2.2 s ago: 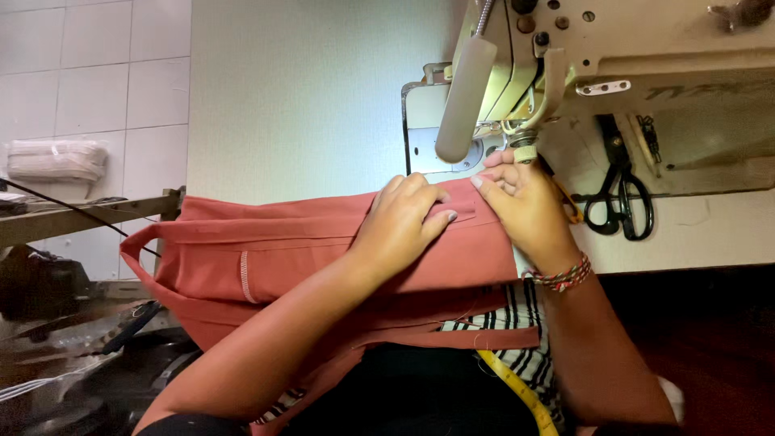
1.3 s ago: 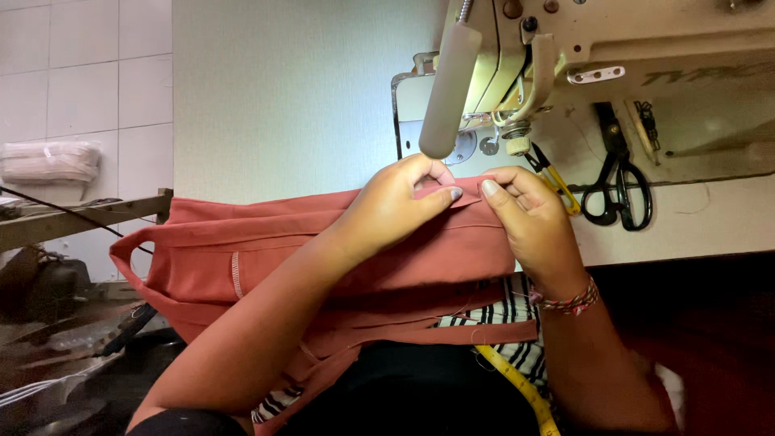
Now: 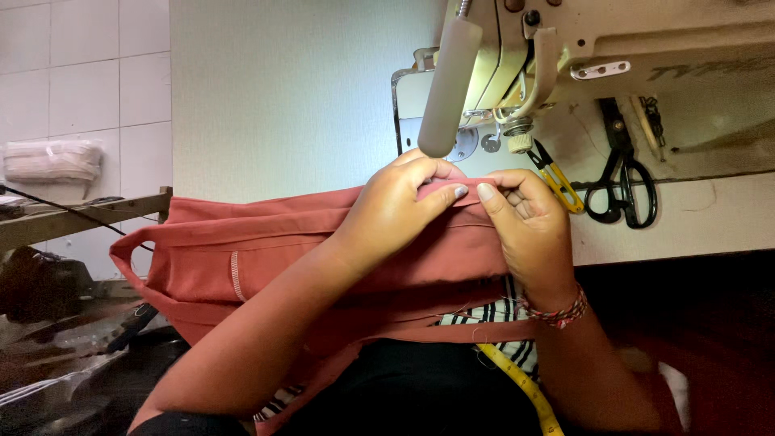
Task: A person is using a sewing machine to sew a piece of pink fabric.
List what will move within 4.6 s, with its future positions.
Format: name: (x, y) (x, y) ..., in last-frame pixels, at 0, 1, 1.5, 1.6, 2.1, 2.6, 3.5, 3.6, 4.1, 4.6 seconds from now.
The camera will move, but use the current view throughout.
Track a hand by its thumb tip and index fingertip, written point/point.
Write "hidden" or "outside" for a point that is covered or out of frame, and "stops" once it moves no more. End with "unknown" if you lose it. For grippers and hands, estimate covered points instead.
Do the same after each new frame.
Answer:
left hand: (459, 189)/(462, 175) (459, 188)/(459, 174) (469, 192)/(465, 173) (467, 190)/(467, 172) (474, 190)/(469, 187) (471, 191)/(471, 188) (472, 196)/(470, 193) (471, 199)/(473, 192) (473, 198)/(469, 196) (475, 199)/(475, 197)
right hand: (484, 187)/(485, 178) (496, 179)/(490, 175) (476, 196)/(480, 181) (478, 194)/(482, 180) (483, 194)/(499, 188) (489, 190)/(490, 190) (484, 203)/(484, 192) (485, 200)/(488, 191) (481, 200)/(488, 191) (494, 200)/(491, 192)

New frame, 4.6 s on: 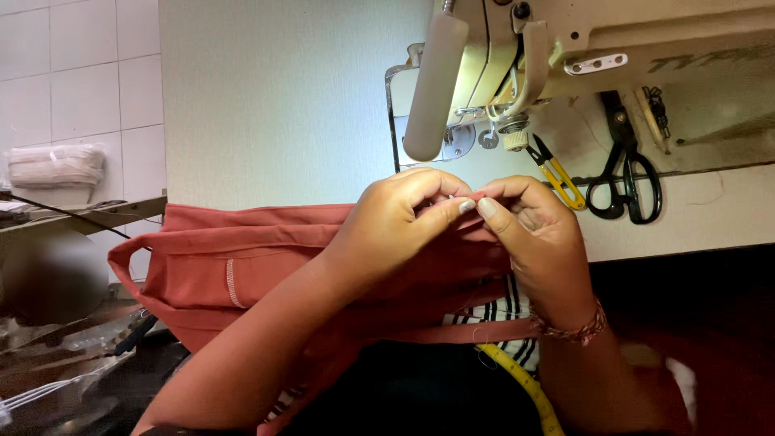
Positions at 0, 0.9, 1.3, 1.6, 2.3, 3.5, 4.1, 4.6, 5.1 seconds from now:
left hand: (468, 201)/(469, 198) (467, 202)/(465, 194) (462, 206)/(460, 201) (464, 204)/(461, 203) (446, 177)/(446, 174) (459, 176)/(465, 180) (450, 191)/(459, 182) (453, 239)/(454, 192) (445, 238)/(453, 189)
right hand: (489, 201)/(486, 192) (483, 198)/(485, 193) (476, 199)/(490, 196) (478, 200)/(489, 206) (477, 208)/(480, 182) (473, 220)/(481, 213) (474, 230)/(470, 223) (472, 235)/(466, 225) (464, 192)/(457, 176)

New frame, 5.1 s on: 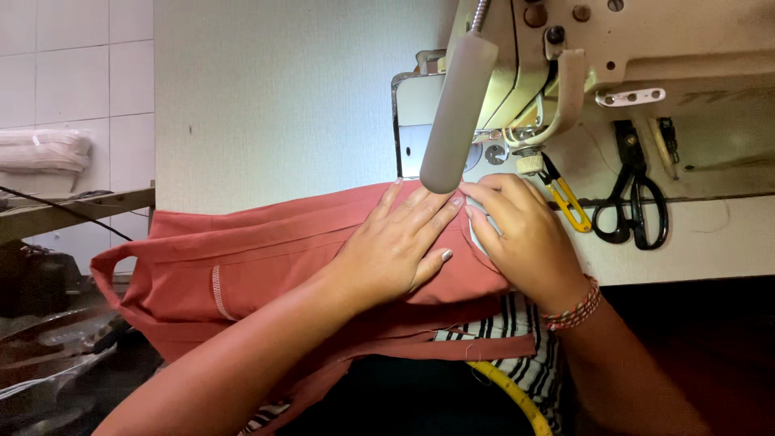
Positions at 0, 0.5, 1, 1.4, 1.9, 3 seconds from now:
pink fabric garment: (298, 264) (295, 260) (296, 255) (293, 253) (295, 255) (298, 243)
left hand: (448, 253)/(458, 202) (446, 253)/(457, 201) (443, 244)/(454, 195) (440, 239)/(450, 194) (438, 238)/(448, 193) (440, 224)/(448, 186)
right hand: (471, 206)/(464, 189) (494, 176)/(464, 156) (473, 156)/(481, 155) (486, 189)/(475, 170) (489, 175)/(482, 174) (482, 187)/(476, 177)

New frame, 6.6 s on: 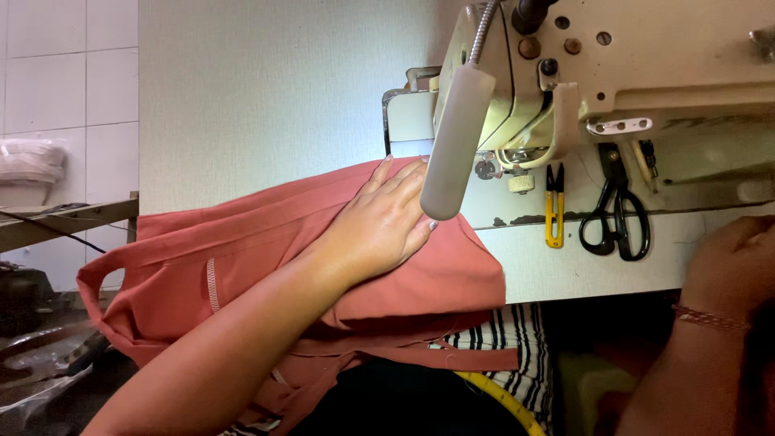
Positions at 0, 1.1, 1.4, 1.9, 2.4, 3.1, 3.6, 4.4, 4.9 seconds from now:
left hand: (429, 219)/(444, 180) (426, 221)/(443, 186) (431, 225)/(438, 188) (427, 229)/(441, 192) (422, 232)/(437, 200) (417, 220)/(432, 193) (419, 212)/(430, 183) (314, 235)/(328, 197) (433, 325)/(433, 293)

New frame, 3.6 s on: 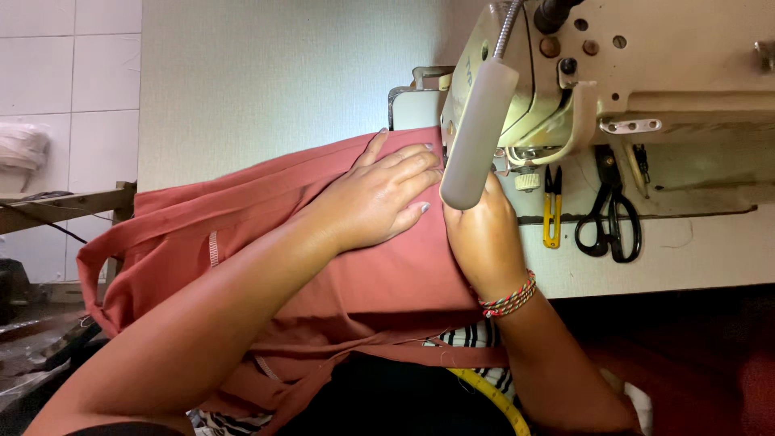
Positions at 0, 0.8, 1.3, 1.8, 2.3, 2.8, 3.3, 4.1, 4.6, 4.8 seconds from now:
left hand: (424, 207)/(436, 179) (320, 226)/(335, 189) (439, 318)/(439, 287) (422, 326)/(439, 298) (424, 332)/(442, 293) (424, 330)/(439, 287) (427, 332)/(442, 291) (434, 302)/(435, 294) (435, 290)/(444, 278) (432, 284)/(443, 268)
right hand: (444, 185)/(453, 169) (429, 313)/(424, 298) (426, 352)/(397, 364) (460, 232)/(446, 231) (467, 229)/(453, 236) (458, 258)/(447, 261) (446, 279)/(459, 279) (458, 227)/(459, 221) (460, 210)/(461, 207) (457, 206)/(462, 207)

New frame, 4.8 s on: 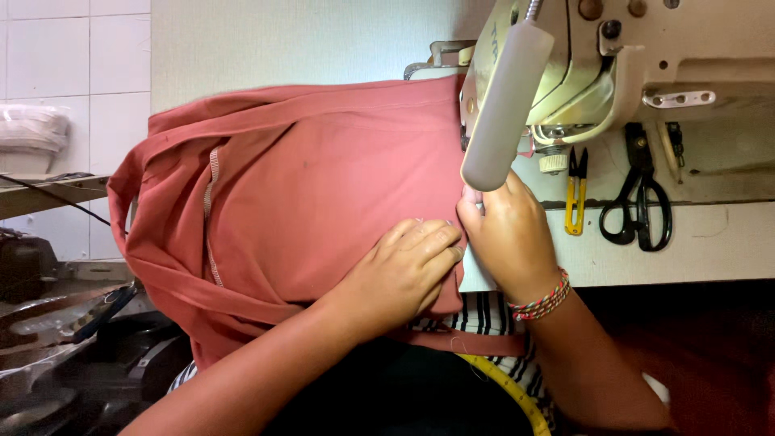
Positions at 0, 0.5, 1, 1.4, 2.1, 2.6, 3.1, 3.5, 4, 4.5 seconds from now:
pink fabric garment: (294, 207) (297, 195) (299, 192) (297, 198) (297, 185) stops
left hand: (445, 268)/(457, 251) (443, 246)/(458, 225) (441, 211)/(454, 194) (441, 208)/(457, 185) (394, 157)/(404, 112) (413, 242)/(419, 213) (452, 244)/(472, 216) (418, 247)/(434, 219) (407, 261)/(430, 245) (406, 262)/(418, 242)
right hand: (473, 188)/(478, 189) (483, 209)/(473, 198) (475, 180)/(477, 183) (463, 225)/(475, 223) (421, 300)/(414, 297) (409, 304)/(403, 302) (398, 334)/(390, 346) (484, 228)/(473, 218) (465, 184)/(449, 179) (444, 221)/(433, 218)

